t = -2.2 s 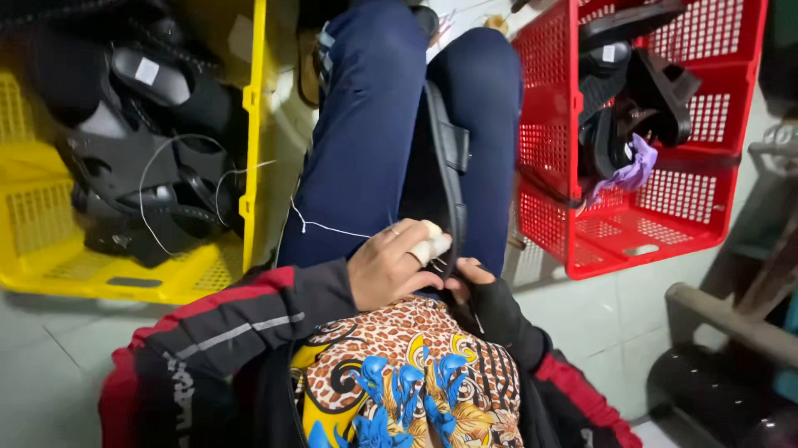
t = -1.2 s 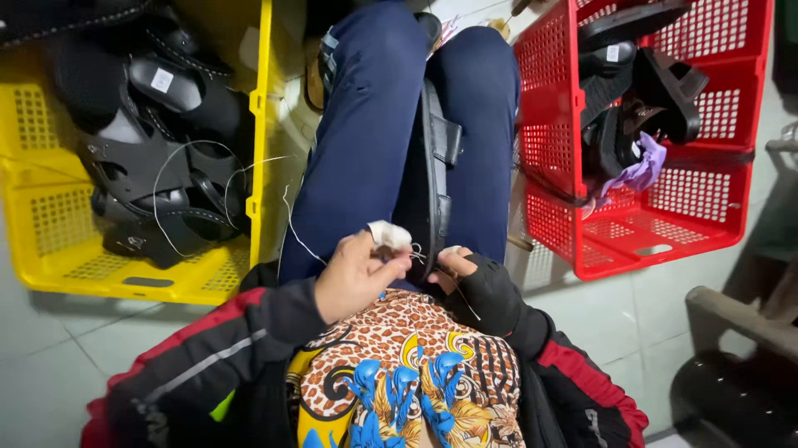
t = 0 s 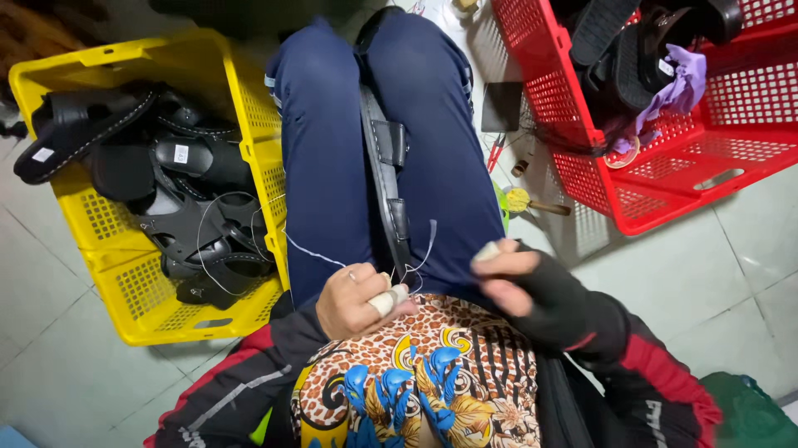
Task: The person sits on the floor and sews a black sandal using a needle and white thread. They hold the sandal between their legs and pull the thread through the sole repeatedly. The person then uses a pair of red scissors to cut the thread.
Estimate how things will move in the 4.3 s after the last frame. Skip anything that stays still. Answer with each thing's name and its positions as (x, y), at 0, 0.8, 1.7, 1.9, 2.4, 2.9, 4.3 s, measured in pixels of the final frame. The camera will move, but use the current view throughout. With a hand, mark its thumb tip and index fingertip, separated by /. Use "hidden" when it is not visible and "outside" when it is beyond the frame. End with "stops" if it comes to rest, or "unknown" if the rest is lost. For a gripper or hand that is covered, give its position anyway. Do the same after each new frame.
white thread: (314, 255) (268, 159) (313, 213) (317, 216) (300, 255) (313, 247) (280, 243)
sewing needle (awl): hidden hidden hidden (406, 256) (429, 255) hidden hidden
left hand: (412, 297)/(393, 296) (345, 199)/(365, 204) (408, 273)/(389, 227) (418, 269)/(401, 224) (406, 265)/(408, 249) (426, 275)/(411, 264) (352, 264)/(369, 277)
right hand: (483, 292)/(470, 268) (425, 287)/(418, 280) (442, 269)/(410, 241) (433, 270)/(415, 241) (435, 272)/(434, 251) (504, 283)/(464, 255) (419, 291)/(423, 291)

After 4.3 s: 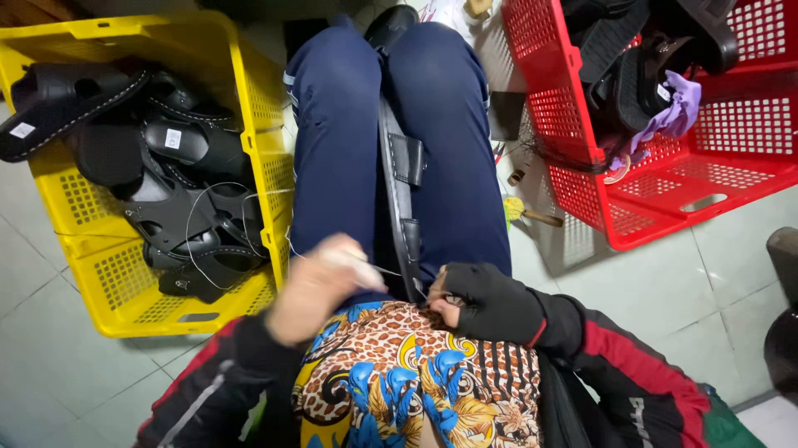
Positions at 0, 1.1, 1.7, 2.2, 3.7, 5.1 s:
black sandal: (401, 193) (401, 193) (407, 183) (402, 187) (394, 187) (413, 180)
white thread: (292, 246) (306, 240) (303, 258) (313, 268) (301, 245) (308, 251)
left hand: (363, 271)/(379, 284) (400, 284)/(384, 239) (423, 276)/(397, 268) (431, 263)/(422, 239) (409, 266)/(406, 226) (429, 275)/(412, 246)
right hand: (430, 301)/(433, 301) (443, 279)/(414, 254) (451, 283)/(450, 257) (457, 277)/(449, 251) (510, 292)/(508, 268) (466, 286)/(469, 242)

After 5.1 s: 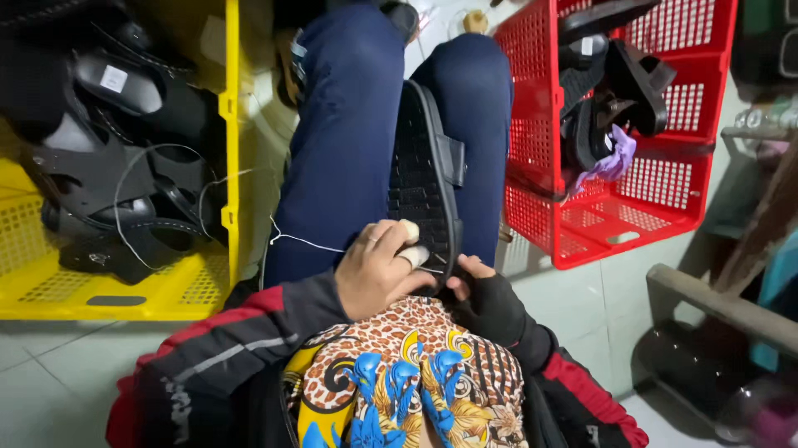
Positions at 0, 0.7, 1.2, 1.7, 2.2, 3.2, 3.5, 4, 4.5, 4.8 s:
black sandal: (426, 184) (434, 191) (431, 193) (431, 193) (428, 195) (433, 195) (433, 195) (428, 191) (430, 195) (442, 196)
white thread: (308, 243) (317, 259) (339, 251) (332, 246) (388, 273) (380, 222) (347, 211) (325, 231) (318, 249) (315, 248)
sewing needle (awl): hidden hidden (446, 280) (447, 292) (443, 286) (435, 275) (434, 271) (415, 265) (417, 268) (427, 269)
left hand: (436, 281)/(421, 250) (435, 286)/(434, 262) (437, 317)/(420, 316) (432, 308)/(406, 283) (314, 275)/(359, 299) (355, 232)/(355, 187) (422, 291)/(412, 244) (418, 290)/(399, 286) (411, 289)/(411, 267) (403, 282)/(397, 251)
right hand: (452, 293)/(460, 251) (474, 301)/(461, 272) (468, 305)/(455, 283) (448, 303)/(452, 299) (442, 285)/(440, 289) (453, 299)/(446, 267) (456, 294)/(442, 261) (433, 290)/(439, 256) (437, 287)/(443, 255) (445, 289)/(446, 259)

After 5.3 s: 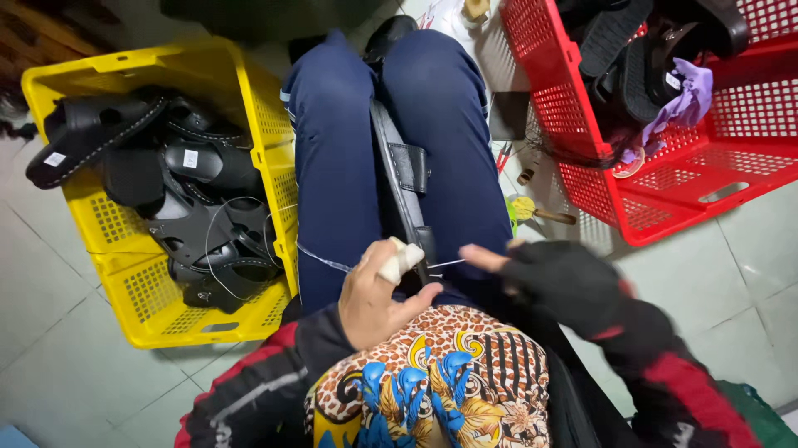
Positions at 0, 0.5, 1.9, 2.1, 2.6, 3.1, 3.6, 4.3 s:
white thread: (322, 259) (326, 257) (324, 258) (323, 258) (318, 255) (344, 274) (305, 251) (311, 255)
sewing needle (awl): (427, 268) (440, 271) (419, 273) (413, 281) (397, 301) (381, 323) (391, 318) hidden
left hand: (439, 284)/(424, 249) (428, 301)/(425, 296) (417, 301)/(410, 299) (423, 303)/(416, 300) (403, 303)/(384, 278) (279, 291)/(333, 287) (393, 280)/(383, 273) (395, 277)/(384, 272)
right hand: (492, 290)/(460, 258) (459, 290)/(447, 265) (437, 281)/(418, 270) (442, 271)/(433, 262) (415, 299)/(393, 280) (395, 295)/(383, 286) (402, 298)/(387, 278) (429, 284)/(432, 247)

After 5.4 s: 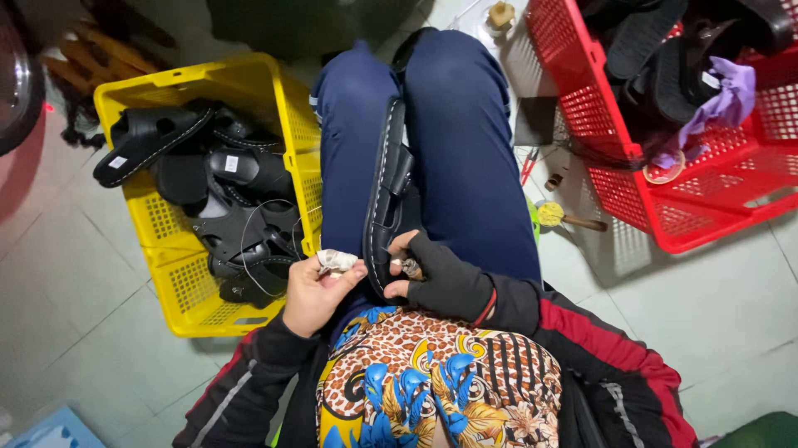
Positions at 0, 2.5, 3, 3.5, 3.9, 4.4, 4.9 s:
black sandal: (389, 199) (414, 183) (432, 175) (417, 189) (422, 189) (421, 181) (449, 158)
white thread: (294, 236) hidden (376, 230) (338, 244) (336, 244) (347, 243) (356, 235)
red scissors: (527, 165) (525, 171) (572, 221) (486, 256) (488, 249) (526, 248) (537, 241)
left hand: (366, 270)/(358, 262) (439, 262)/(432, 256) (477, 262)/(468, 248) (455, 265)/(458, 260) (449, 259)/(452, 254) (472, 262)/(471, 217) (494, 254)/(492, 220)
right hand: (385, 295)/(388, 256) (516, 176)/(530, 174) (566, 231)/(574, 205) (492, 264)/(489, 243) (501, 261)/(491, 242) (509, 262)/(518, 233) (525, 253)/(534, 236)

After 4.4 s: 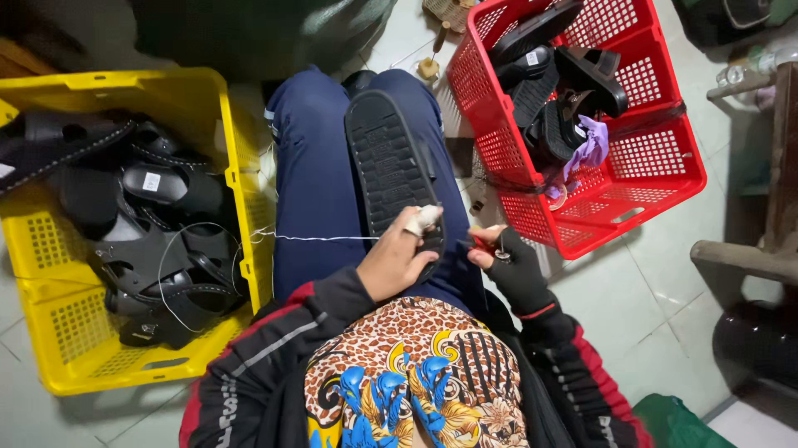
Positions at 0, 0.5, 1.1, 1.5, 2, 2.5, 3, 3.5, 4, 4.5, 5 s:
black sandal: (393, 180) (413, 164) (413, 166) (410, 166) (407, 167) (411, 162) (407, 182) (392, 181) stops
red scissors: (478, 244) (482, 241) (482, 245) (476, 241) (463, 239) (468, 245) (455, 262) (461, 238) (457, 253) (448, 253) (475, 237)
left hand: (440, 251)/(439, 211) (455, 247)/(453, 216) (455, 248)/(453, 217) (453, 246)/(450, 219) (457, 251)/(449, 216) (467, 246)/(460, 205) (435, 260)/(439, 207) (432, 265)/(425, 238) (435, 251)/(436, 245) (438, 255)/(430, 247) (421, 250)/(415, 246)
right hand: (467, 253)/(473, 229) (477, 249)/(480, 236) (476, 251)/(489, 226) (467, 247)/(480, 225) (462, 251)/(464, 230) (465, 253)/(476, 232) (447, 278)/(452, 255) (454, 252)/(461, 226) (465, 261)/(460, 238) (455, 264)/(456, 245) (477, 244)/(473, 225)

